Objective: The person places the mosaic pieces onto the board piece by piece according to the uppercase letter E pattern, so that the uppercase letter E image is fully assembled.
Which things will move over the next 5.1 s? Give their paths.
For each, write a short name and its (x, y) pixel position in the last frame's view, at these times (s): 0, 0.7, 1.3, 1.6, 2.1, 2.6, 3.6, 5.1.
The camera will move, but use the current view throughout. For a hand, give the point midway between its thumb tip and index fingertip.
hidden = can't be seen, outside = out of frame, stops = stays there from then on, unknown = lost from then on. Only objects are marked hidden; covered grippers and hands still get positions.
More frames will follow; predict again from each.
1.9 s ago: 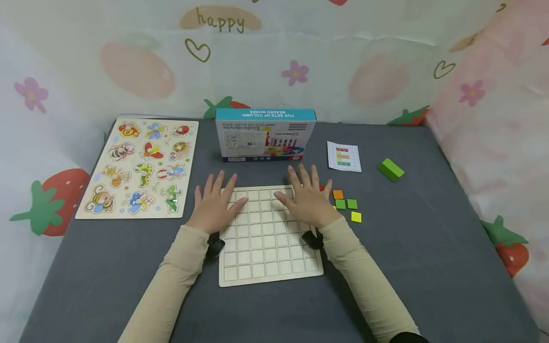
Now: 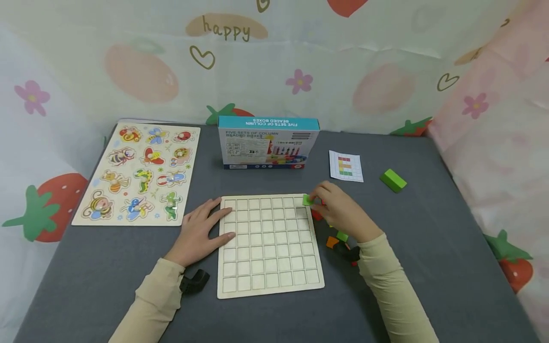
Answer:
green square tile: (307, 200) (255, 214) stops
red square tile: (326, 199) (326, 199) (326, 199) (326, 199) (326, 199) (326, 200) (309, 198) (266, 213)
right hand: (305, 203) (256, 212) (254, 215) (254, 215) (268, 207) (321, 200) (303, 200) (262, 213)

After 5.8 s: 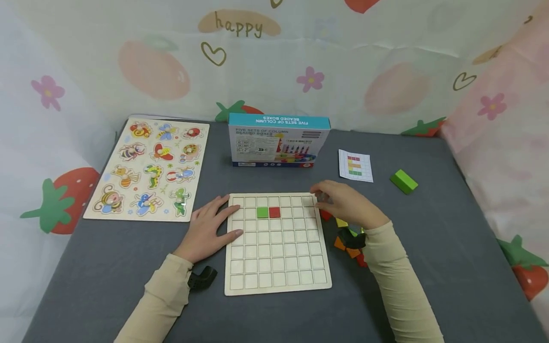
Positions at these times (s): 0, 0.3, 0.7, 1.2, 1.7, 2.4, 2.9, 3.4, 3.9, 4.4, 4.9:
yellow square tile: (341, 223) (341, 223) (340, 218) (334, 212) (298, 213) (287, 212) stops
green square tile: (350, 215) (350, 215) (350, 215) (350, 215) (350, 215) (350, 215) (350, 215) (350, 215) (350, 215) (348, 215) (339, 215)
right hand: (306, 198) (329, 210) (331, 217) (326, 212) (295, 213) (282, 212) (281, 213) (283, 212) (338, 203) (341, 213) (333, 214)

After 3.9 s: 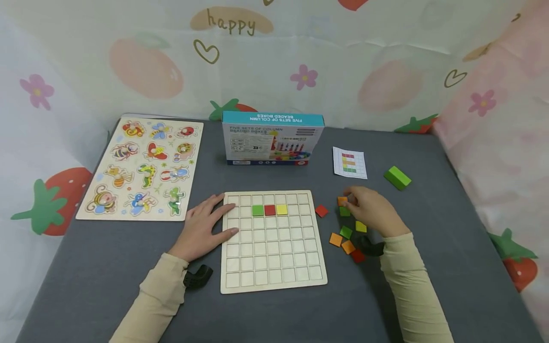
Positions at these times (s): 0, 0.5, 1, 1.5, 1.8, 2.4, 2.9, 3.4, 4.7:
green square tile: (344, 212) (342, 211) (334, 212) (289, 216) (271, 221) (258, 223) stops
right hand: (332, 201) (336, 211) (328, 211) (287, 215) (271, 220) (257, 222) (257, 223) (282, 213) (317, 208)

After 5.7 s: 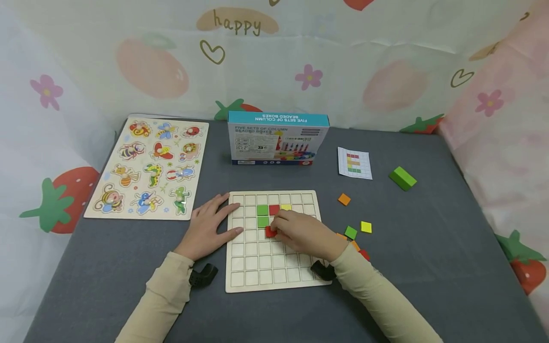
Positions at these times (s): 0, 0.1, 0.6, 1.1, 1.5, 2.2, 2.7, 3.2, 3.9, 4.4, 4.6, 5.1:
orange square tile: (344, 199) (344, 199) (344, 199) (344, 199) (344, 199) (343, 197) (312, 208) (280, 234) stops
right hand: (271, 231) (269, 232) (262, 232) (263, 231) (303, 206) (335, 195) (308, 209) (277, 233) (273, 232) (297, 224) (322, 223) (350, 251)

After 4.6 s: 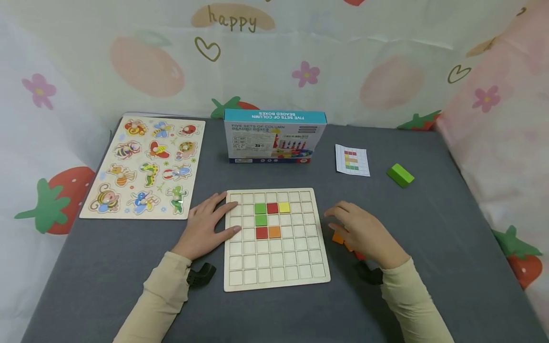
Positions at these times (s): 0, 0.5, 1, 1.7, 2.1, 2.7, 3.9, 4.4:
red square tile: (359, 255) (361, 252) (361, 246) (315, 231) (290, 233) stops
right hand: (320, 221) (348, 249) (351, 245) (312, 234) (288, 232) (284, 230) (352, 224) (353, 218)

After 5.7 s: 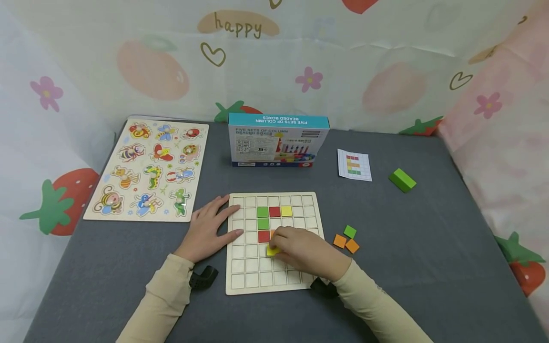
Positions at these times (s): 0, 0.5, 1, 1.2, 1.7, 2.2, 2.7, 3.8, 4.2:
orange square tile: (353, 246) (353, 246) (353, 246) (353, 246) (352, 245) (352, 245) (353, 242) (275, 262) (273, 263)
right hand: (269, 248) (263, 248) (260, 248) (260, 247) (290, 231) (340, 243) (344, 241) (270, 259) (270, 260)

